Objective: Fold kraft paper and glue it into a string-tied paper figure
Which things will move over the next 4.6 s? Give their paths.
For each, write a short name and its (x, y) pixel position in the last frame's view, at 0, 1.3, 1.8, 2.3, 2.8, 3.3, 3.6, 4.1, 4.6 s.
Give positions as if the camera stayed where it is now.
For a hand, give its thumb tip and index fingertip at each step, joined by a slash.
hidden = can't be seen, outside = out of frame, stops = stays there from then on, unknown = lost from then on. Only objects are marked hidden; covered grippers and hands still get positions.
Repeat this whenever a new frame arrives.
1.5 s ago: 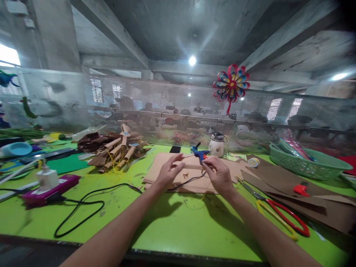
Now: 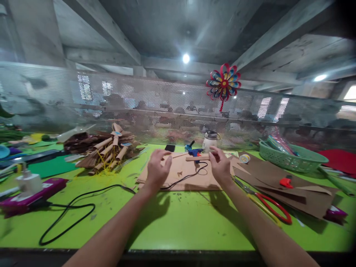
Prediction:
pleated kraft paper strip: (198, 158) (178, 166) (146, 157) (158, 164) (159, 164) (160, 162) (171, 173) (173, 183) (184, 175)
thin yellow string: hidden (188, 196) (180, 179) (172, 185) (164, 191) (164, 193) (175, 196) (195, 202) (201, 204)
left hand: (169, 158)/(171, 157) (175, 159)/(179, 161) (145, 146)/(149, 149) (154, 147)/(162, 153) (154, 148)/(160, 155) (157, 148)/(167, 155) (174, 161)/(182, 171) (181, 171)/(185, 185) (186, 177)/(186, 177)
right hand: (211, 154)/(211, 147) (184, 175)/(184, 163) (196, 177)/(195, 183) (177, 177)/(173, 174) (163, 188)/(160, 188) (162, 193)/(168, 201) (188, 170)/(183, 153) (188, 177)/(181, 171) (186, 179)/(184, 177)

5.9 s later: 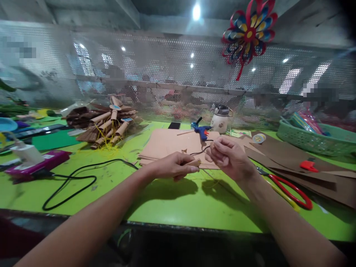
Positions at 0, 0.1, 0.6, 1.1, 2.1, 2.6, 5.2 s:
pleated kraft paper strip: (193, 163) (195, 164) (196, 165) (187, 161) (182, 149) (188, 156) hidden
thin yellow string: (211, 176) (212, 178) (210, 176) (219, 158) (206, 161) (211, 155) (243, 142)
left hand: (199, 171)/(195, 176) (200, 171)/(195, 176) (200, 169)/(194, 174) (193, 166)/(187, 168) (189, 152)/(185, 157) (194, 162)/(188, 166) unknown
right hand: (216, 143)/(219, 151) (214, 143)/(218, 150) (213, 144)/(216, 151) (235, 133)/(240, 139) (205, 153)/(202, 162) (218, 138)/(219, 147) (278, 141)/(275, 143)

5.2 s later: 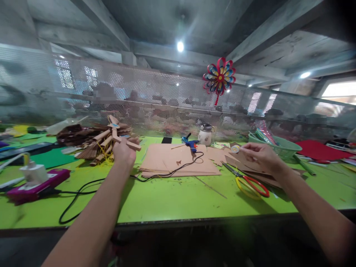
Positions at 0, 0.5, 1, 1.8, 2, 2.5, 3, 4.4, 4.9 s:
pleated kraft paper strip: hidden (125, 142) (131, 141) (129, 141) (134, 140) (133, 140) (137, 144) (170, 153) (182, 148)
thin yellow string: (222, 152) (229, 138) (227, 138) (240, 156) (235, 170) (233, 177) (233, 162) hidden (157, 188)
right hand: (241, 150)/(240, 152) (248, 134)/(249, 136) (240, 133)/(241, 135) (255, 147)/(249, 145) (238, 167)/(233, 165) (236, 176)/(231, 175) (238, 153)/(238, 154) (175, 149)/(175, 149) (178, 133)/(181, 134)

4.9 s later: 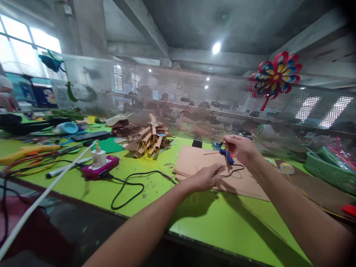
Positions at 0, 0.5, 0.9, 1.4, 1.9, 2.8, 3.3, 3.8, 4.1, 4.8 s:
pleated kraft paper strip: (228, 156) (200, 153) (189, 136) (197, 94) (208, 84) (196, 97) (191, 110) (185, 113) (185, 117) (186, 117)
thin yellow string: (195, 196) (304, 192) (196, 172) (233, 140) (242, 135) (233, 138) (230, 147) (224, 152) (223, 156) (222, 155)
left hand: (222, 177)/(227, 167) (207, 149)/(205, 136) (195, 129)/(191, 120) (202, 85)/(203, 73) (216, 75)/(214, 60) (200, 88)/(197, 83) (196, 103)/(193, 98) (186, 103)/(182, 99) (188, 107)/(183, 104) (189, 106)/(184, 103)
right hand: (224, 138)/(226, 139) (213, 143)/(210, 148) (210, 180)/(199, 192) (274, 170)/(261, 173) (286, 179)/(273, 185) (283, 183)/(272, 188) (284, 188)/(273, 192) (281, 205)/(267, 206) (280, 202)/(264, 202) (275, 211)/(260, 212)

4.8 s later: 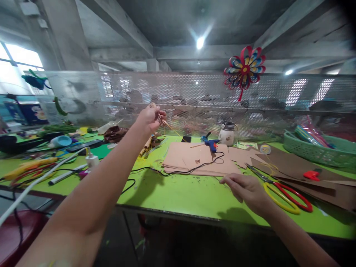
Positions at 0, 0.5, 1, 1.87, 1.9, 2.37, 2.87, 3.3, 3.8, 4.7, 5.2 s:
pleated kraft paper strip: (160, 118) (169, 102) (186, 77) (182, 93) (182, 94) (180, 101) (156, 148) (164, 160) (166, 159) (171, 157) (171, 157)
thin yellow string: (189, 145) (193, 143) (195, 130) (190, 146) (191, 143) (192, 131) (229, 186) (227, 191) (221, 193) (223, 171) (231, 176)
left hand: (161, 109)/(156, 107) (169, 94)/(164, 91) (184, 69)/(182, 61) unknown
right hand: (226, 180)/(221, 184) (217, 181)/(213, 188) (199, 173)/(193, 178) (209, 177)/(204, 174) (208, 176)/(203, 169) (187, 149)/(183, 150) (220, 170)/(217, 175) (216, 177)/(215, 182) (214, 179)/(213, 184) (231, 173)/(232, 179) (276, 181)/(274, 182)

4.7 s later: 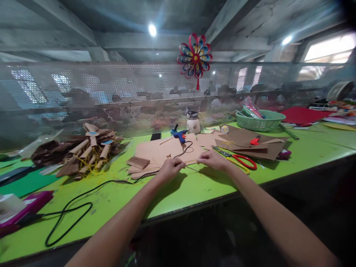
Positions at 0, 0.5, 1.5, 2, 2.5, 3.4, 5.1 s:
thin yellow string: (191, 162) (198, 164) (198, 159) (195, 159) (189, 157) (180, 154) (201, 178)
red and yellow scissors: (235, 158) (234, 160) hidden hidden hidden (195, 179) (244, 141)
left hand: (186, 165)/(185, 169) (182, 161)/(182, 165) (177, 157)/(178, 160) (175, 155)/(177, 157) (176, 155)/(177, 158) (174, 154)/(175, 158) (194, 170)/(196, 170)
right hand: (198, 161)/(200, 166) (233, 156)/(232, 158) unknown

